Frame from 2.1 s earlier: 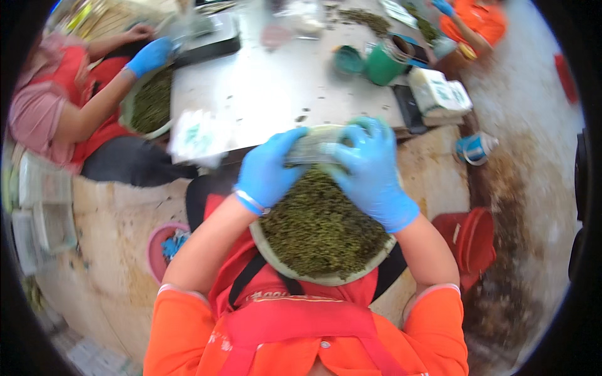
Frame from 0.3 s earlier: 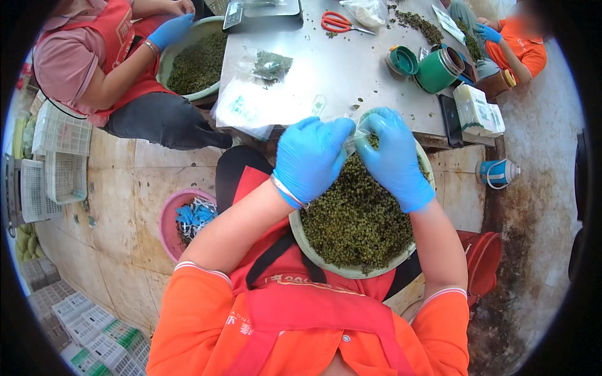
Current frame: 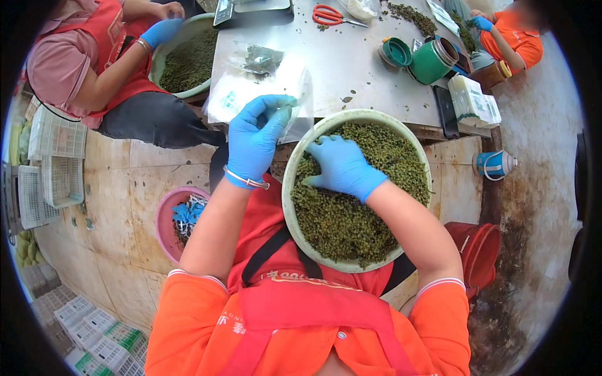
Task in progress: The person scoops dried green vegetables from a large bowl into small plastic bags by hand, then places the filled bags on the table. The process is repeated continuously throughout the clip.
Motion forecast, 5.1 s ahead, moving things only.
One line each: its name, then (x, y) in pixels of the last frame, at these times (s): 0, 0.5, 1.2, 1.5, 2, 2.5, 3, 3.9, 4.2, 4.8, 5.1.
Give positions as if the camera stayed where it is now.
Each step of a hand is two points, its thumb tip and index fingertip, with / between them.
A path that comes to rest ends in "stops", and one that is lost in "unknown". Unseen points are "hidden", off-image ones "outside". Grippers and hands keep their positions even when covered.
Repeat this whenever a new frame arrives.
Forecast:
small clear plastic bag of green vegetables: (293, 118) (327, 140) (356, 130) (357, 130) (356, 129) (372, 128) (381, 142) (387, 151) (376, 149) (366, 135) (373, 131)
left hand: (285, 114)/(287, 103) (322, 127)/(319, 128) (370, 144)/(372, 134) (373, 148)/(376, 137) (365, 143)/(366, 135) (377, 141)/(378, 135) (378, 143)/(380, 135) (378, 156)/(393, 109) (369, 163)/(373, 134) (357, 158)/(364, 117) (361, 154)/(364, 115)
right hand: (309, 176)/(314, 152) (372, 166)/(368, 149) (384, 159)/(390, 142) (390, 153)/(398, 133) (389, 161)/(394, 144) (388, 154)/(393, 143) (385, 157)/(389, 142) (399, 160)/(402, 143) (399, 148)/(401, 129) (380, 180)/(375, 140) (390, 156)/(394, 135)

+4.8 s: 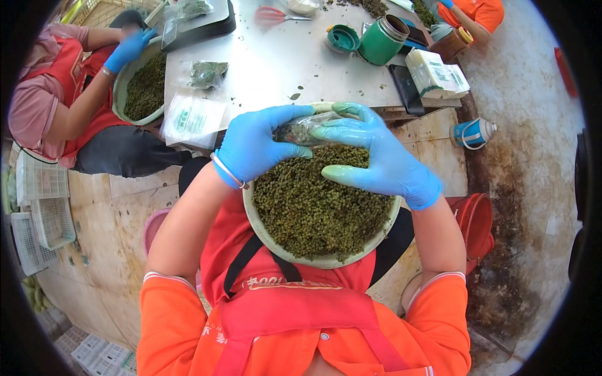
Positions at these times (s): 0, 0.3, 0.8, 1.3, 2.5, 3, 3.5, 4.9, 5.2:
small clear plastic bag of green vegetables: (309, 130) (314, 125) (317, 132) (311, 127) (322, 147) (325, 136) (228, 67) (214, 73) (214, 73)
small clear plastic bag of green vegetables: hidden hidden hidden hidden hidden hidden hidden (296, 131) (302, 143)
left hand: (306, 154)/(307, 111) (309, 150)/(307, 110) (307, 152)/(310, 114) (308, 152)/(308, 104) (315, 165)/(321, 121) (321, 168)/(312, 105) (222, 61)/(219, 63) (288, 140)/(293, 130) (297, 135)/(294, 131)
right hand: (329, 173)/(317, 133) (334, 146)/(336, 124) (337, 141)/(337, 130) (337, 139)/(336, 127) (327, 166)/(308, 154) (339, 144)/(315, 136) (322, 160)/(322, 126) (324, 155)/(328, 140) (328, 165)/(322, 147)

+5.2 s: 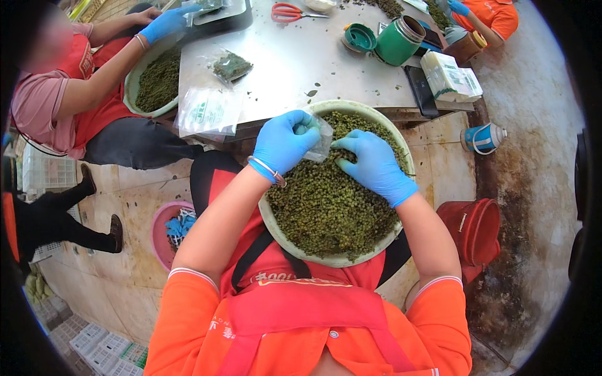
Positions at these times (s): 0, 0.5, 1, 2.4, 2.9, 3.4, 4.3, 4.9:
small clear plastic bag of green vegetables: (318, 140) (332, 133) (335, 128) (326, 125) (326, 127) (328, 130) (340, 128) (348, 140)
left hand: (313, 132)/(310, 127) (328, 134)/(331, 125) (343, 146)/(345, 134) (338, 140)/(336, 138) (334, 141)/(335, 138) (340, 153)/(344, 144) (361, 164)/(367, 158) (326, 153)/(344, 115)
right hand: (342, 163)/(337, 145) (347, 148)/(348, 140) (347, 148)/(353, 134) (355, 150)/(357, 134) (351, 167)/(352, 145) (347, 152)/(352, 138) (350, 139)/(359, 138) (359, 151)/(364, 129)

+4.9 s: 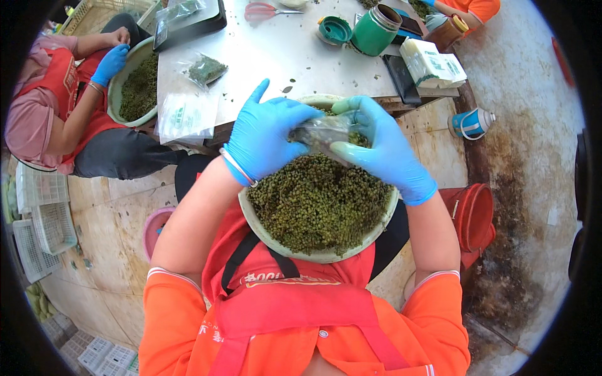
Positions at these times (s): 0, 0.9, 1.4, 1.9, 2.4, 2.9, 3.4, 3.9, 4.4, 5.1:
small clear plastic bag of green vegetables: (323, 133) (295, 125) (287, 124) (307, 133) (310, 128) (276, 110) (310, 132) (308, 125) (319, 125) (203, 70)
left hand: (302, 148)/(317, 108) (278, 140)/(290, 114) (272, 138)/(283, 111) (294, 144)/(300, 113) (296, 140)/(298, 111) (277, 129)/(270, 104) (299, 149)/(304, 108) (304, 152)/(303, 115) (312, 150)/(310, 89) (191, 64)/(174, 61)
right hand: (334, 144)/(338, 121) (333, 134)/(337, 123) (374, 173)/(378, 155) (342, 130)/(341, 118) (368, 127)/(364, 114) (411, 132)/(409, 121) (338, 166)/(329, 138) (332, 146)/(322, 136) (320, 134)/(307, 128) (351, 175)/(355, 170)

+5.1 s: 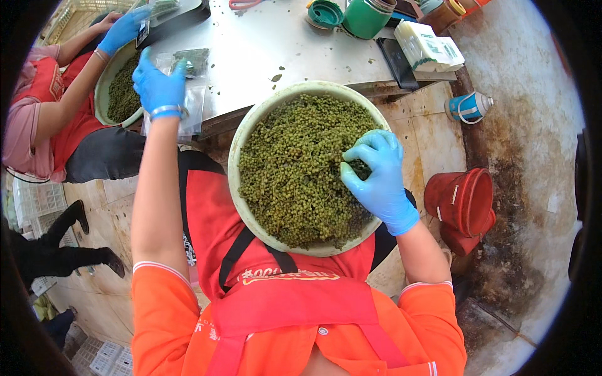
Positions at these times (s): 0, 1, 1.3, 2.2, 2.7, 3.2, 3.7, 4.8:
small clear plastic bag of green vegetables: hidden hidden hidden hidden (241, 117) (274, 118) (279, 125) (290, 114)
left hand: (172, 60)/(154, 58) (293, 127)/(299, 119) (162, 98)/(163, 89) (209, 122)/(193, 114) (238, 115)/(233, 121) (272, 139)/(271, 116) (271, 114)/(268, 113) (306, 136)/(308, 127)
right hand: (347, 167)/(351, 161) (311, 141)/(313, 137) (339, 137)/(341, 126) (330, 156)/(325, 135) (296, 142)/(296, 125) (326, 132)/(324, 102) (302, 128)/(296, 112) (327, 128)/(337, 104)

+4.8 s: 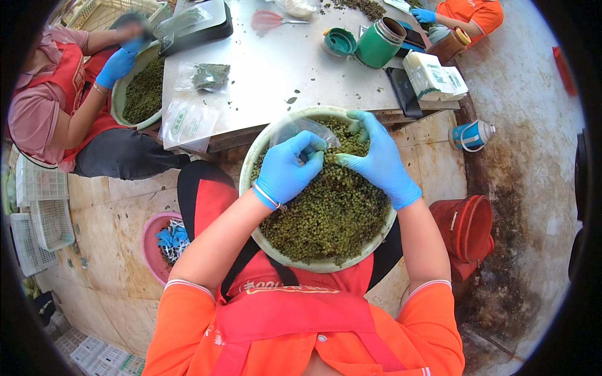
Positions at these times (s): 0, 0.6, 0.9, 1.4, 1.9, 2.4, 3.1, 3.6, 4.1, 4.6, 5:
small clear plastic bag of green vegetables: (306, 134) (310, 129) (320, 128) (326, 129) (346, 155) (332, 138) (299, 121) (300, 131) (314, 146) (317, 151) (308, 117)
stack of empty printed plastic bags: (189, 125) (189, 125) (189, 125) (189, 125) (189, 125) (189, 125) (189, 125) (189, 125) (189, 125) (189, 125) (176, 123)
left hand: (318, 156)/(320, 148) (318, 148)/(320, 140) (318, 143)/(320, 133) (337, 158)/(341, 149) (321, 157)/(335, 112) (315, 159)/(322, 124) (292, 143)/(292, 116) (287, 155)/(294, 121) (296, 164)/(307, 126) (306, 169)/(310, 127) (222, 136)/(204, 125)
right hand: (338, 150)/(348, 129) (339, 167)/(345, 147) (332, 159)/(336, 133) (334, 146)/(344, 142) (351, 146)/(358, 138) (348, 144)/(344, 128) (330, 178)/(329, 169) (343, 149)/(340, 123) (341, 148)/(330, 134) (321, 162)/(311, 147) (324, 117)/(317, 108)

